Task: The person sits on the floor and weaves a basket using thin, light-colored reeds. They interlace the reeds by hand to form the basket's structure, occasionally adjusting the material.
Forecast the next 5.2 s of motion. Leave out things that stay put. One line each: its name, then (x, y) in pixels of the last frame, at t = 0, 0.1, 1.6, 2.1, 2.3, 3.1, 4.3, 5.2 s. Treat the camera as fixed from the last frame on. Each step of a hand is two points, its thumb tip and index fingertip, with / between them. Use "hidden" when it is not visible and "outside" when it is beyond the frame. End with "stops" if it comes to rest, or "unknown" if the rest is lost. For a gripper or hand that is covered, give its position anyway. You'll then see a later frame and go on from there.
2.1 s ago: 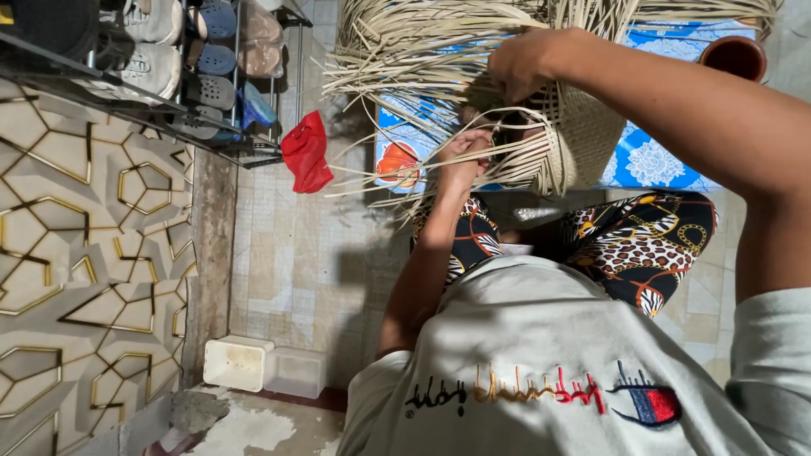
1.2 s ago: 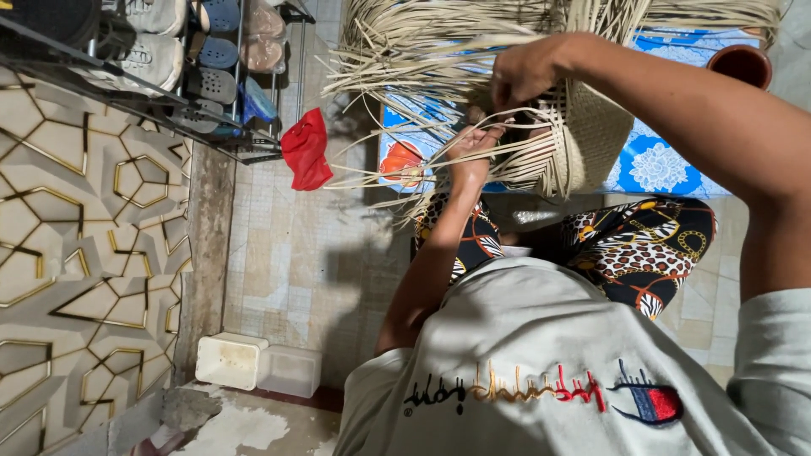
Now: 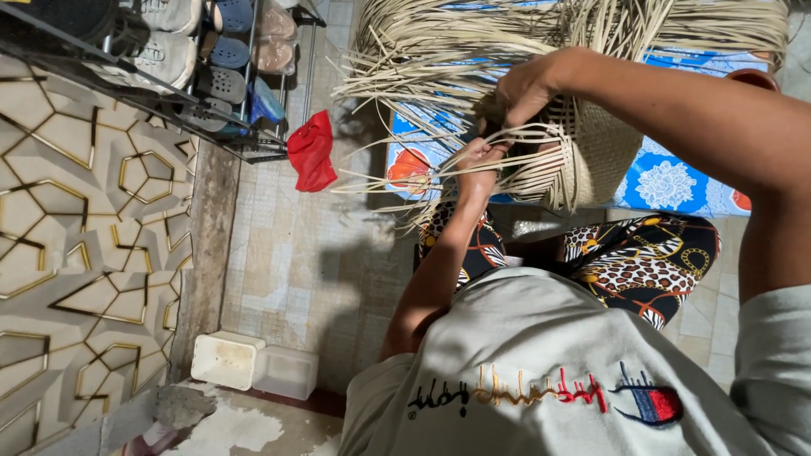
left hand: (506, 145)/(499, 157) (509, 144)/(506, 144) (505, 139)/(501, 139) (495, 149)/(481, 152) (507, 142)/(485, 151) (516, 127)/(506, 149) (515, 131)/(508, 152) (510, 145)/(521, 131)
right hand: (507, 140)/(517, 127) (504, 151)/(519, 132) (502, 148)/(518, 149) (521, 127)/(522, 103) (515, 124)/(517, 106) (521, 119)/(514, 122) (527, 118)/(519, 127) (525, 124)/(516, 130)

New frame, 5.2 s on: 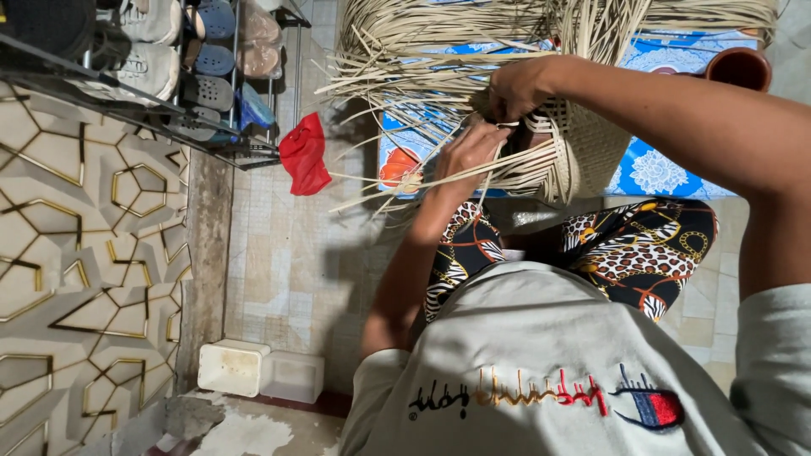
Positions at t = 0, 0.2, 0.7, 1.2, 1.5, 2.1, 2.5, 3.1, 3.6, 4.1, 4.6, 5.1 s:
partly woven reed basket: (564, 142) (563, 141) (562, 141) (561, 142) (559, 142) (564, 145) (561, 146) (560, 148) (561, 151) (555, 156) (555, 157) (562, 155)
left hand: (497, 142)/(507, 129) (475, 135)/(497, 118) (498, 133)/(500, 126) (502, 129)/(501, 123) (501, 137)/(499, 121) (494, 138)/(493, 138) (505, 138)/(498, 127) (498, 141)/(498, 136) (496, 136)/(496, 143) (490, 154)/(492, 160) (488, 154)/(482, 158) (485, 156)/(481, 170)
right hand: (511, 121)/(503, 128) (507, 120)/(500, 122) (509, 130)/(498, 125) (513, 124)/(501, 126) (512, 126)/(500, 122) (505, 144)/(507, 126) (509, 121)/(513, 125) (510, 124)/(512, 126) (510, 130)/(508, 126) (512, 135)/(509, 140) (509, 145)/(502, 146) (497, 151)/(496, 151)

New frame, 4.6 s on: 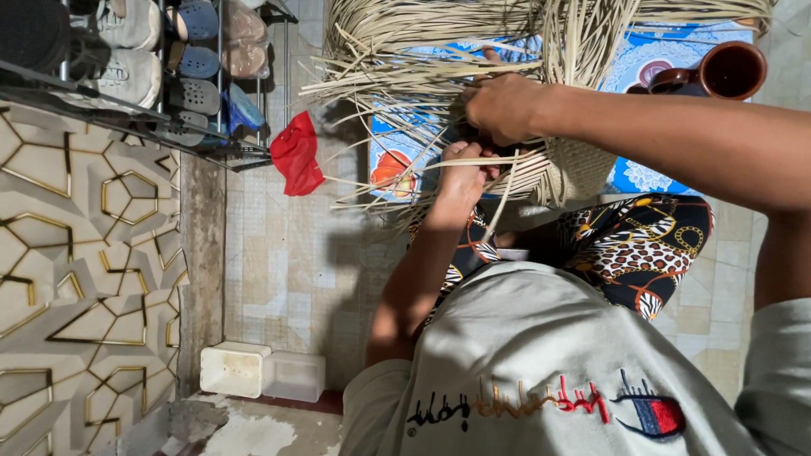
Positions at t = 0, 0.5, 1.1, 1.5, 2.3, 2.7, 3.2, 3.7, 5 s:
partly woven reed basket: (553, 148) (559, 147) (553, 157) (546, 160) (550, 143) (558, 139) (562, 147) (567, 147) (570, 161)
left hand: (483, 146)/(478, 150) (480, 149)/(476, 163) (490, 167)/(501, 145) (416, 176)/(417, 157) (503, 143)/(507, 129) (518, 138)/(517, 131) (526, 147)/(517, 116) (527, 150)/(518, 135) (523, 150)/(521, 145)
right hand: (505, 137)/(498, 138) (492, 144)/(492, 144) (656, 170)/(649, 157) (630, 215)/(628, 203) (540, 172)/(552, 174) (544, 167)/(554, 168) (552, 174)/(564, 137) (529, 131)/(545, 124) (624, 100)/(624, 35)

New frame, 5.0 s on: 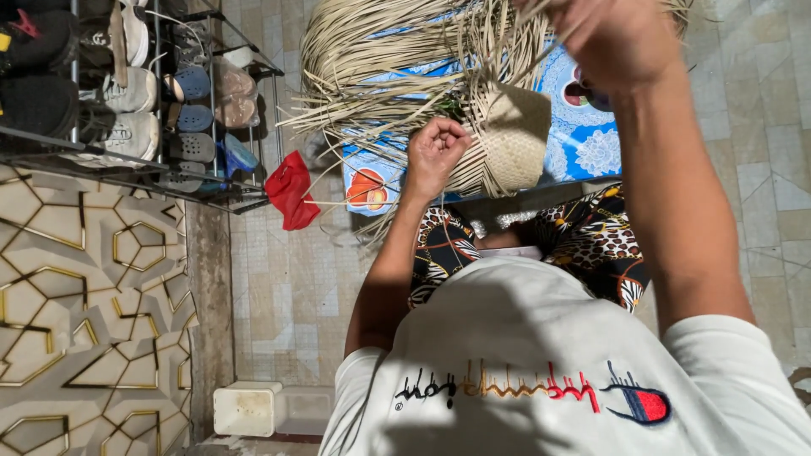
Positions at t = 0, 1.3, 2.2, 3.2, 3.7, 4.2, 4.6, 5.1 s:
partly woven reed basket: (501, 139) (500, 144) (496, 145) (491, 146) (489, 147) (486, 151) stops
left hand: (468, 141)/(464, 136) (481, 145)/(475, 133) (475, 144)/(473, 128) (473, 150)/(470, 132) (471, 141)/(441, 145) (470, 145)/(436, 132) (470, 141)/(412, 117) (441, 167)/(403, 138)
right hand: (522, 76)/(506, 22) (480, 125)/(479, 116) (484, 107)/(492, 114) (458, 166)/(471, 149) (735, 43)/(700, 32) (480, 143)/(478, 143) (370, 145)/(426, 141) (466, 151)/(459, 142)

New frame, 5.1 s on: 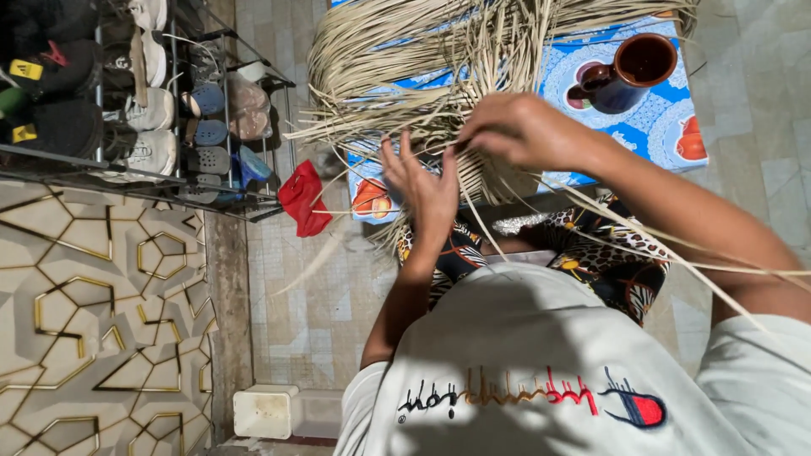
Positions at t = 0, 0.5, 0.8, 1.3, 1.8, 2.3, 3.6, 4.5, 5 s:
left hand: (448, 163)/(409, 135) (461, 139)/(455, 132) (461, 143)/(452, 128) (465, 140)/(457, 120) (466, 140)/(465, 133) (463, 135)/(459, 132) (466, 137)/(451, 133) (473, 133)/(452, 132) (470, 127)/(448, 128)
right hand: (470, 144)/(463, 135) (485, 152)/(479, 142) (477, 140)/(478, 138) (461, 107)/(458, 102) (467, 114)/(461, 112) (469, 107)/(477, 107) (464, 111)/(462, 107) (462, 105)/(470, 105) (440, 92)/(465, 89)

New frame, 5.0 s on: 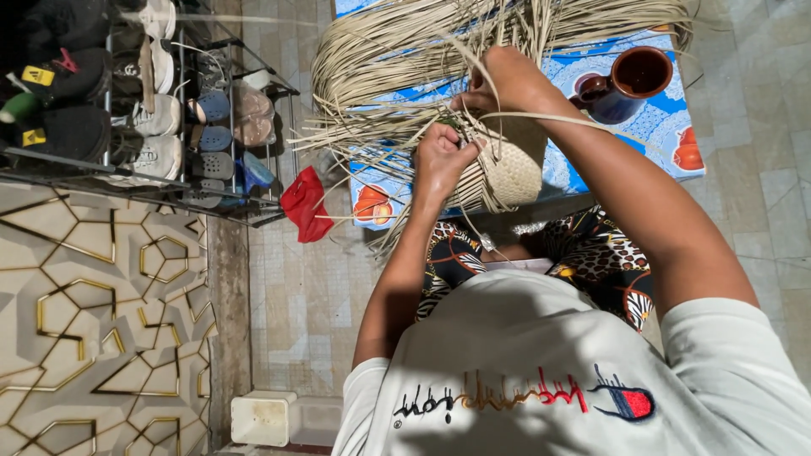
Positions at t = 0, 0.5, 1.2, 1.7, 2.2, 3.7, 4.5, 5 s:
left hand: (479, 141)/(457, 141) (479, 141)/(456, 143) (481, 137)/(449, 137) (483, 137)/(452, 135) (487, 139)/(450, 144) (485, 140)/(456, 130) (473, 137)/(397, 106) (436, 204)/(433, 204)
right hand: (450, 107)/(474, 103) (520, 123)/(519, 124) (482, 165)/(484, 157) (545, 143)/(520, 128) (491, 129)/(475, 125) (487, 143)/(483, 139) (260, 270)/(226, 249) (484, 150)/(477, 136)

